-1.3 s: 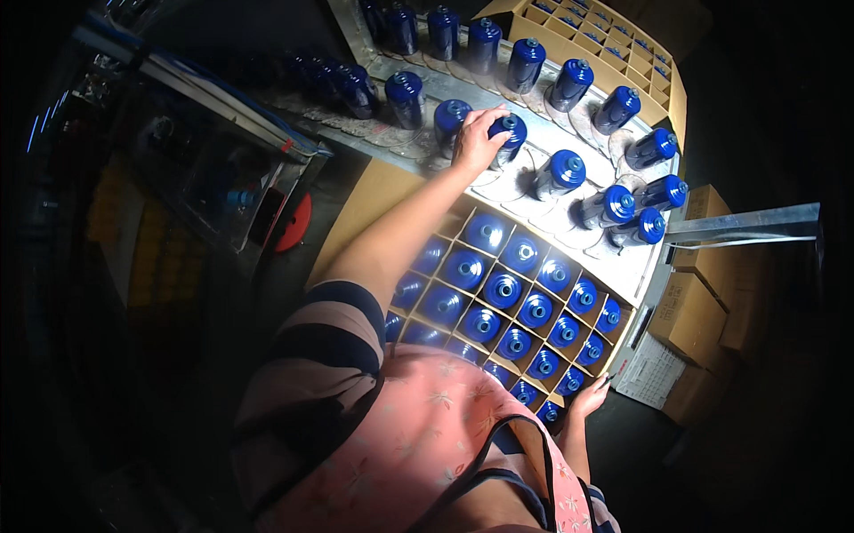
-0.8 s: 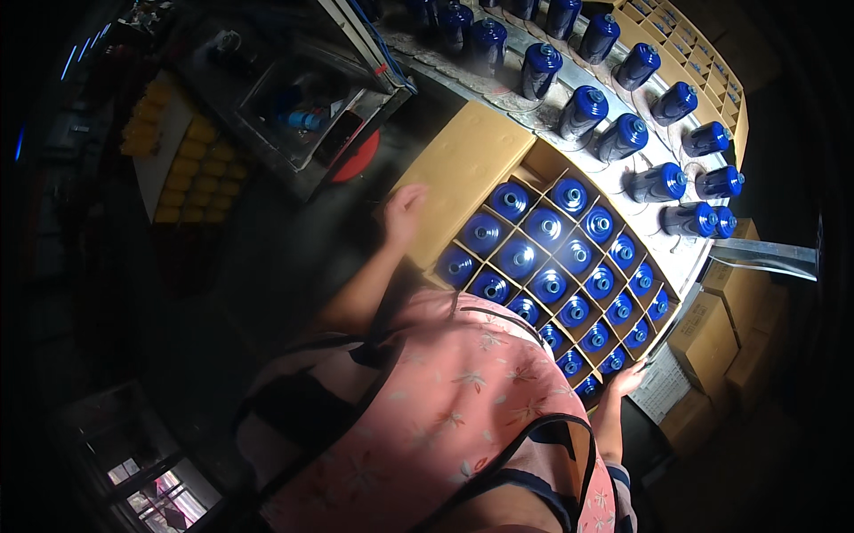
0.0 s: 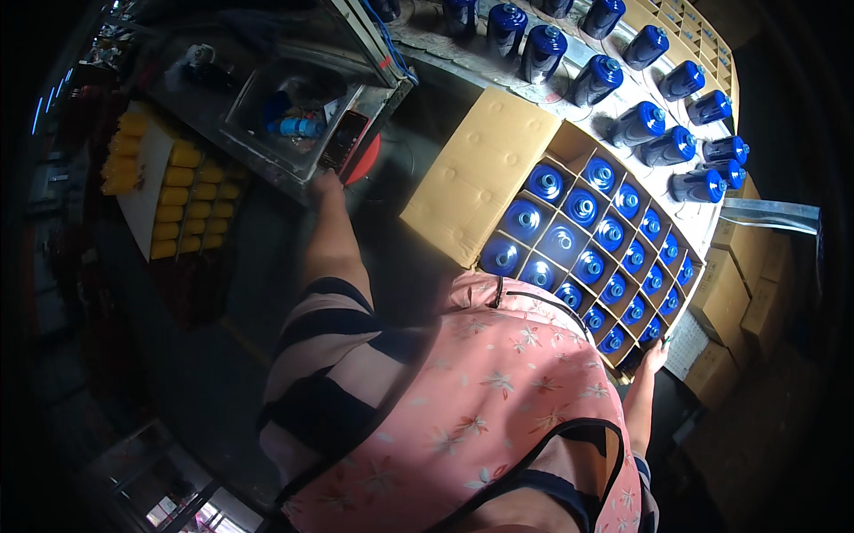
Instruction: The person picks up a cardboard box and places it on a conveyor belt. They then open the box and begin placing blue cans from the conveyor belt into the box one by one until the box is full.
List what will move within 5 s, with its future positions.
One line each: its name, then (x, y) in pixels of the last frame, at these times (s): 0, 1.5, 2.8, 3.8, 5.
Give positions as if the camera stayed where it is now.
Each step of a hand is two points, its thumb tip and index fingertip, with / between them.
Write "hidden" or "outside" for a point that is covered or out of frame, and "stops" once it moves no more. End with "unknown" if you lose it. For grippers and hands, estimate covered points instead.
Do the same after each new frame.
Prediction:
left hand: (333, 173)/(331, 177) (330, 163)/(331, 170) (330, 164)/(332, 171) (328, 163)/(330, 167) (542, 177)/(522, 150)

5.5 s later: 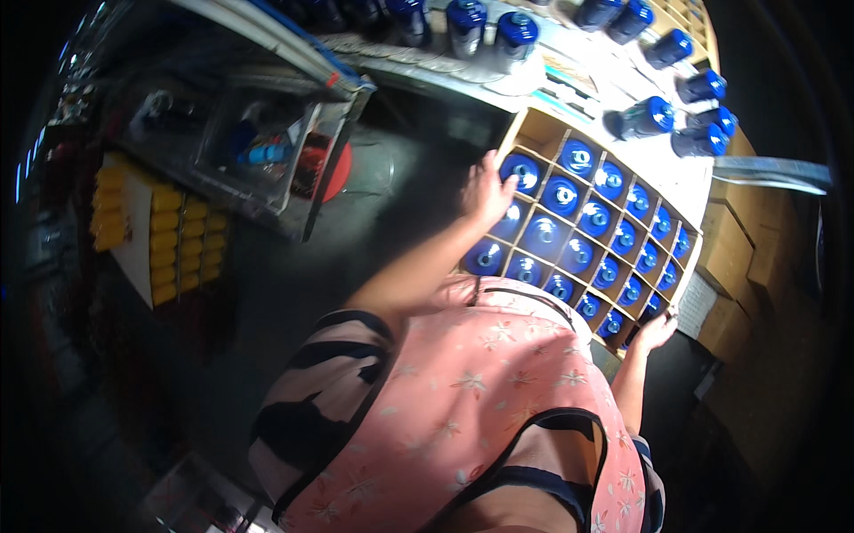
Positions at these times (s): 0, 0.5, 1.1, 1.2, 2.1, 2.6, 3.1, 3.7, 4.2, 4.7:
right hand: (670, 307)/(671, 305) (650, 304)/(652, 303) (652, 304)/(660, 304) stops

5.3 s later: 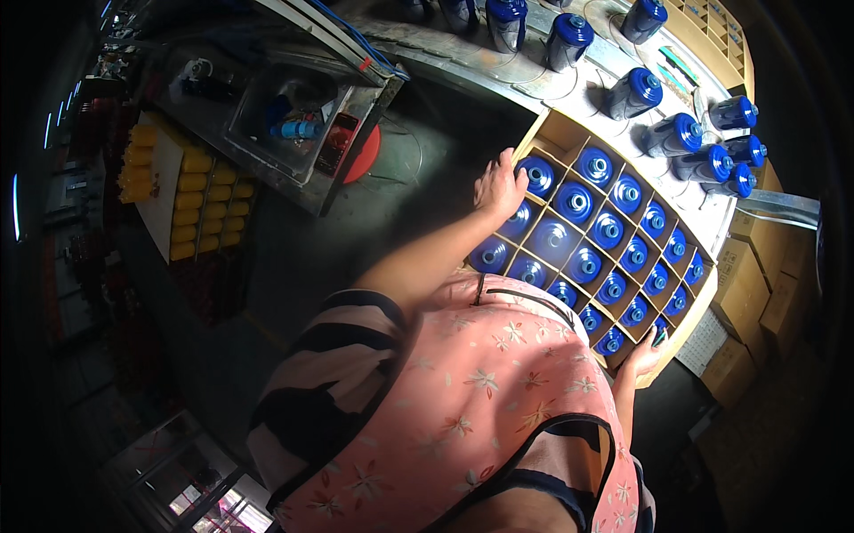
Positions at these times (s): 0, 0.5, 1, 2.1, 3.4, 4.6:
blue bottle: hidden hidden hidden hidden (513, 19) (657, 65)
left hand: (523, 172)/(509, 152) (523, 173)/(509, 152) (523, 172)/(509, 151) (513, 167)/(507, 148) (528, 195)/(519, 176) (615, 49)/(612, 36)
right hand: (656, 327)/(663, 329) (657, 328)/(664, 330) (656, 327)/(665, 330) (653, 328)/(664, 327) (655, 344)/(666, 336) (658, 326)/(667, 319)

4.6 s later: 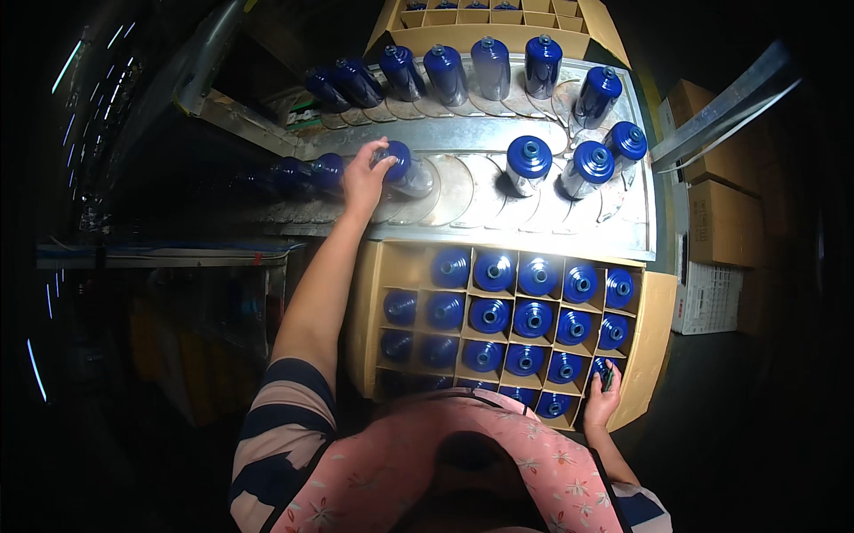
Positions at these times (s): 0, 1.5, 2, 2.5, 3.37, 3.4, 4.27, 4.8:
blue bottle: (400, 168) outside stops
blue bottle: (602, 370) (593, 422) (555, 428) (515, 301) outside stops
left hand: (394, 159)/(386, 146) (377, 305)/(371, 297) (379, 311)/(373, 305) (379, 307)/(374, 303) (397, 324)/(388, 322) stops
right hand: (597, 376)/(607, 363) (611, 404)/(619, 394) (565, 237)/(570, 218) (577, 189)/(584, 173) (667, 292)/(670, 282) (666, 293)/(668, 283) (663, 297)/(666, 276) (662, 297)/(664, 275)

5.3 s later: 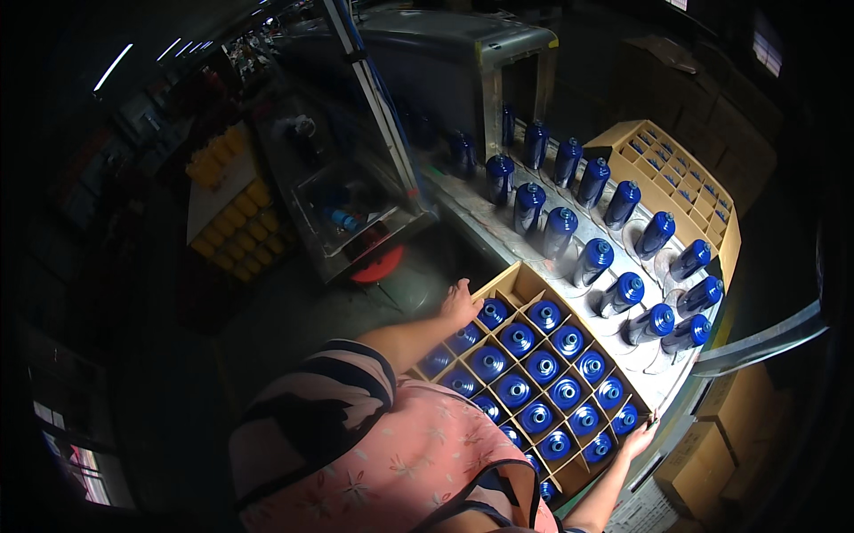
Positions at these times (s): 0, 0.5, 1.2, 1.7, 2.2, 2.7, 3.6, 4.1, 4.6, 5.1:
blue bottle: hidden hidden (459, 146) (459, 146) (459, 146) (459, 146) (566, 186) (570, 187) (599, 244) (599, 244)
left hand: (479, 291)/(468, 282) (483, 300)/(474, 295) (485, 296)/(479, 286) (467, 344)/(476, 338) (455, 333)/(463, 322) (458, 313)/(469, 302) (538, 190)/(535, 172) (544, 200)/(546, 189) (487, 257)/(488, 249) (449, 311)/(452, 304)
right hand: (647, 425)/(657, 411) (649, 423)/(658, 411) (650, 423)/(660, 411) (651, 425)/(661, 413) (641, 415)/(651, 406) (640, 409)/(648, 401) (640, 415)/(653, 400) (634, 399)/(646, 383) (640, 412)/(653, 397) (642, 421)/(653, 408)

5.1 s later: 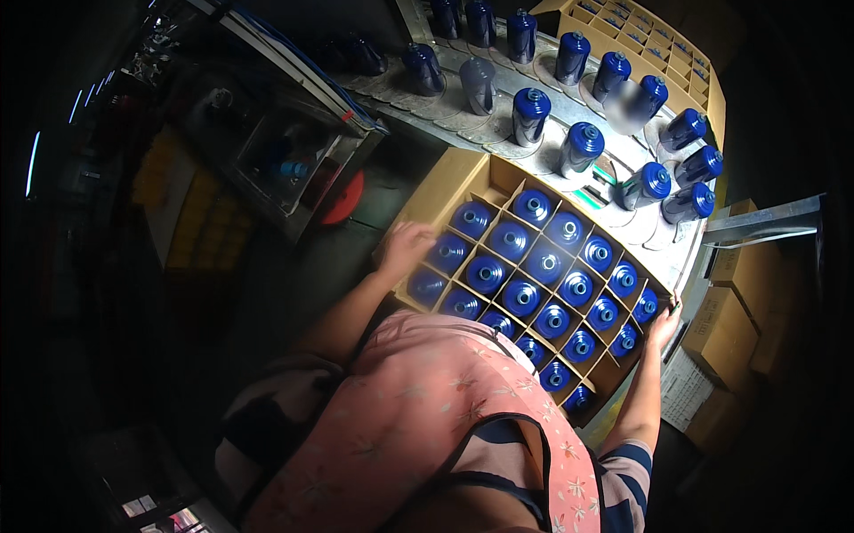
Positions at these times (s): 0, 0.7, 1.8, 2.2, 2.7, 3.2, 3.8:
blue bottle: (447, 251) (444, 246) (441, 226) (458, 229) (496, 103) (538, 100) (656, 117)
left hand: (427, 242)/(427, 234) (436, 258)/(439, 239) (379, 192)/(389, 179) (390, 184)/(407, 176) (473, 86)/(473, 71) (541, 96)/(537, 84) (429, 58)/(453, 42)
right hand: (668, 302)/(676, 285) (659, 285)/(665, 276) (661, 282)/(667, 270) (655, 269)/(664, 260) (661, 286)/(670, 275) (656, 293)/(667, 270) (657, 282)/(669, 266)

